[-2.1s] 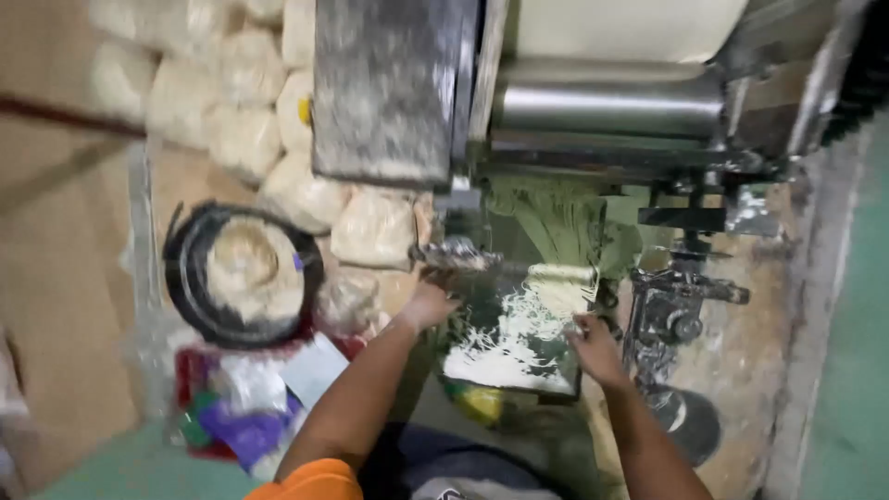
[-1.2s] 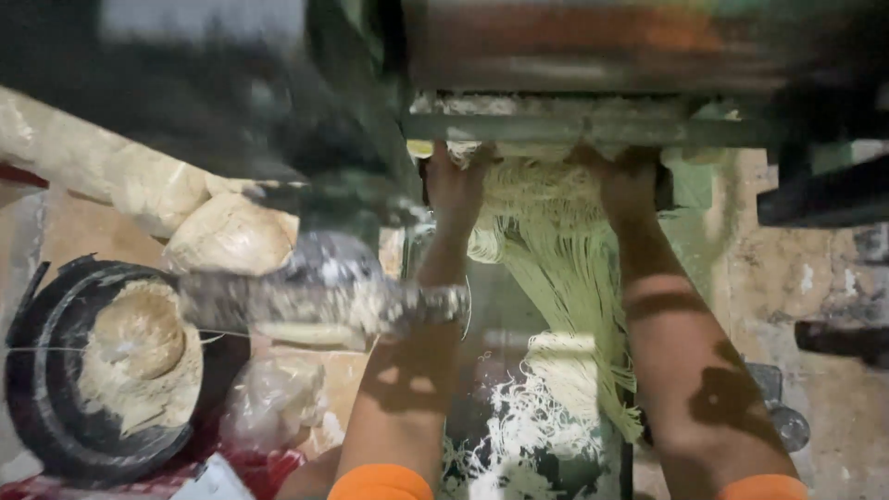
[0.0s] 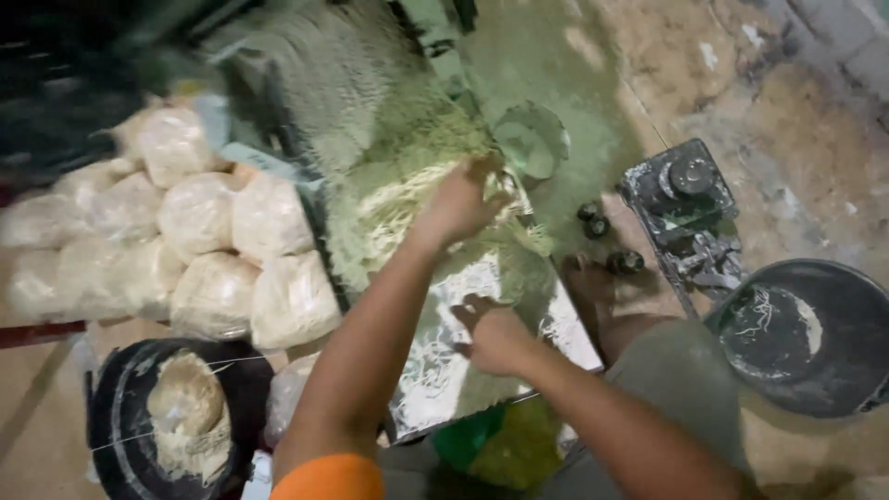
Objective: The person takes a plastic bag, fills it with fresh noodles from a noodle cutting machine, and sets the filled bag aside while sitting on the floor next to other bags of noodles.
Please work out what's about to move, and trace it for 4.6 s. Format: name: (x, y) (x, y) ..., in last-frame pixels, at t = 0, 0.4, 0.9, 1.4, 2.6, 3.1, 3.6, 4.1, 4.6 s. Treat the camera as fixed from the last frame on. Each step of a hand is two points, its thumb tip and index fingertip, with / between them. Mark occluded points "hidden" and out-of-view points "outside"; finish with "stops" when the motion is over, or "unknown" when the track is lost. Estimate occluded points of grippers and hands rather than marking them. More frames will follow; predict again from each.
clear plastic bag: hidden hidden outside outside outside outside (368, 449) outside outside
bunch of fresh noodles: (424, 211) (364, 196) outside stops
left hand: (509, 204)/(501, 172) (459, 224)/(422, 184) (311, 476)/(280, 471) outside outside/(245, 494) (261, 459)/(277, 448) (360, 434)/(367, 420) (398, 438)/(407, 433) outside
right hand: (455, 348)/(459, 316) (448, 341)/(451, 310) (480, 292)/(483, 276) unknown

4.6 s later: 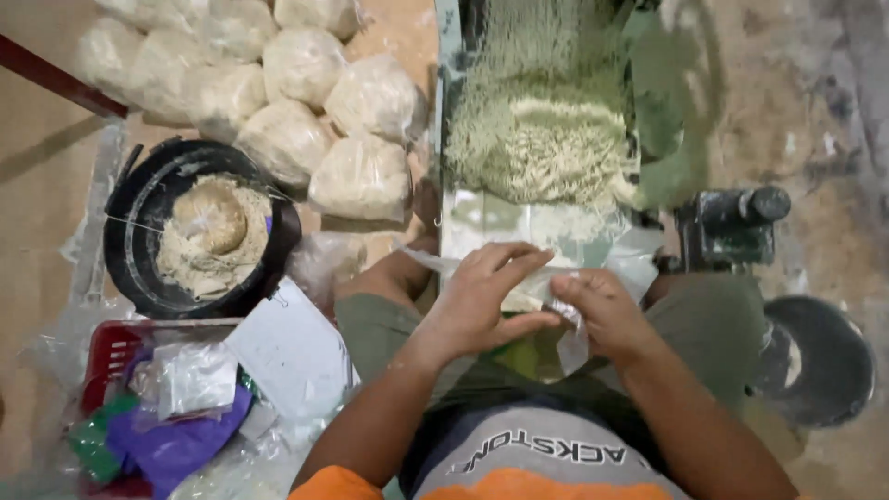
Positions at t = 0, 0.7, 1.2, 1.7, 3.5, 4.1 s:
clear plastic bag: (563, 294) (572, 287) (543, 272) (521, 284) (544, 327) (563, 275)
left hand: (554, 319)/(549, 252) (553, 257)/(555, 260) (517, 220)/(517, 205) (512, 197)/(526, 193) (576, 319)/(582, 252) (649, 248)/(663, 232)
right hand: (555, 277)/(562, 303) (589, 248)/(570, 289) (611, 252)/(608, 255) (549, 308)/(533, 298) (682, 285)/(650, 298) (639, 287)/(635, 260)

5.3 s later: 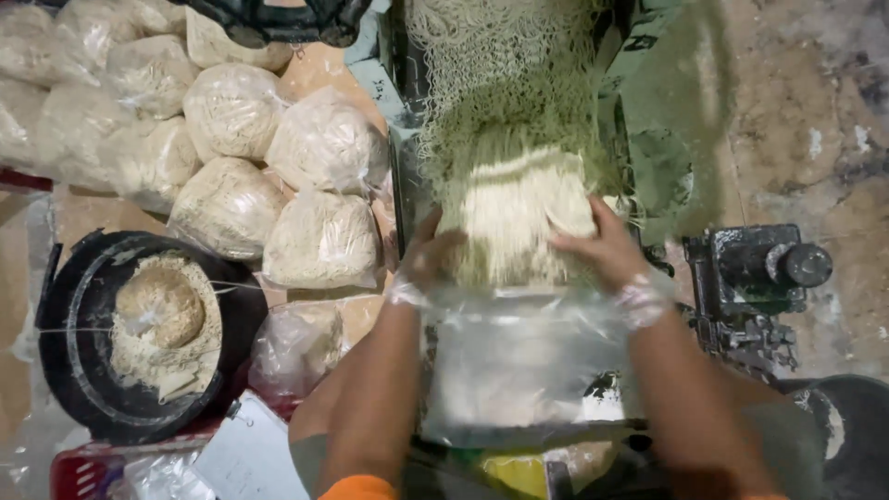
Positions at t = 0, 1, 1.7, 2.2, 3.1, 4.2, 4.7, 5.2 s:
clear plastic bag: (525, 358) (538, 418) (526, 429) (527, 406) (520, 411) (538, 454) (533, 466) (545, 442)
bunch of fresh noodles: (521, 208) (531, 323) (517, 342) (518, 310) (517, 335) (508, 381) (517, 419) (537, 359)
left hand: (464, 209)/(432, 199) (473, 355)/(493, 333) (492, 342)/(472, 358) (511, 263)/(465, 252) (498, 307)/(482, 284) (459, 313)/(508, 347) (547, 411)/(534, 387) (585, 363)/(582, 325)
right hand: (555, 252)/(573, 209) (576, 348)/(567, 313) (559, 378)/(557, 371) (542, 268)/(556, 250) (521, 320)/(541, 290) (482, 451)/(490, 387) (537, 438)/(538, 425) (579, 348)/(590, 325)

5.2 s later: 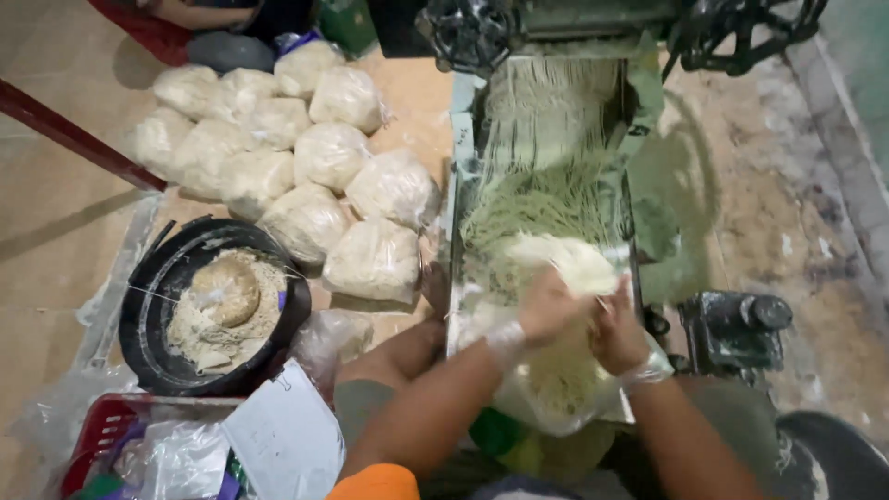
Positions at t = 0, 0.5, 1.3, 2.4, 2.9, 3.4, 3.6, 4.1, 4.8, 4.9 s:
clear plastic bag: (558, 382) (531, 374) (537, 374) (544, 365) (550, 371) (517, 360) (532, 367) (531, 371) (540, 359) (531, 358)
bunch of fresh noodles: (558, 312) (540, 325) (526, 336) (522, 294) (548, 305) (533, 317) (528, 294) (529, 333) (533, 311) (530, 302)
left hand: (594, 305)/(593, 282) (506, 344)/(510, 294) (498, 324)/(478, 318) (449, 223)/(510, 225) (567, 322)/(564, 337) (502, 325)/(494, 292) (506, 258)/(551, 256) (506, 309)/(496, 323) (506, 284)/(508, 279) (543, 283)/(543, 285)
right hand: (589, 322)/(599, 293) (599, 269)/(607, 280) (570, 355)/(555, 305) (532, 343)/(527, 326) (582, 304)/(547, 324) (552, 294)/(538, 315) (499, 321)/(508, 331) (600, 370)/(595, 353) (562, 318)/(560, 281) (523, 338)/(534, 292)

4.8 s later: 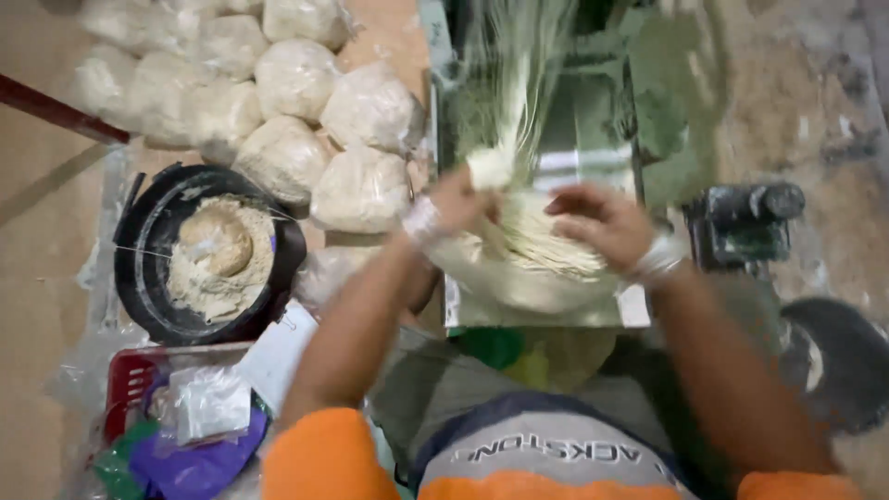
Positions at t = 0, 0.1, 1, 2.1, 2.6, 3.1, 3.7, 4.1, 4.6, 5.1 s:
clear plastic bag: (535, 278) (525, 279) (547, 265) (545, 265) (541, 271) (542, 273) (552, 285) (520, 276) (535, 272) (532, 280)
bunch of fresh noodles: (525, 229) (521, 220) (537, 220) (535, 248) (535, 253) (533, 254) (578, 208) (533, 223) (519, 211) (524, 240)
left hand: (494, 203)/(496, 197) (533, 197)/(533, 200) (517, 193)/(497, 197) (509, 221)/(494, 223) (509, 228)/(496, 224) (505, 228)/(493, 224) (576, 210)/(571, 190) (453, 235)/(449, 220) (436, 105)/(472, 107) (490, 238)/(483, 226)
right hand: (556, 233)/(552, 193) (516, 259)/(526, 209) (583, 184)/(564, 168) (543, 249)/(563, 227) (547, 254)/(562, 223) (543, 255)/(558, 221) (649, 150)/(545, 164) (606, 147)/(603, 166) (564, 255)/(571, 239) (549, 242)/(547, 212)

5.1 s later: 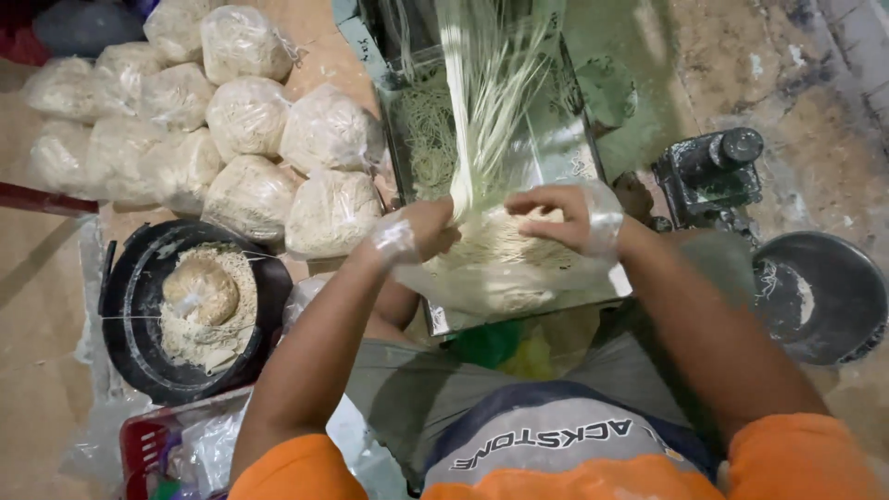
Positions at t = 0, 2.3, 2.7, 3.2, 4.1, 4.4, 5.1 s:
clear plastic bag: (507, 275) (516, 240) (473, 234) (504, 234) (511, 262) (529, 256) (520, 270)
bunch of fresh noodles: (493, 236) (513, 206) (467, 197) (500, 203) (511, 232) (524, 236) (508, 209)
right hand: (516, 235)/(508, 204) (499, 254)/(500, 221) (509, 256)/(506, 231) (503, 229)/(498, 203) (522, 233)/(543, 216) (545, 226)/(563, 214) (562, 148)/(530, 184)

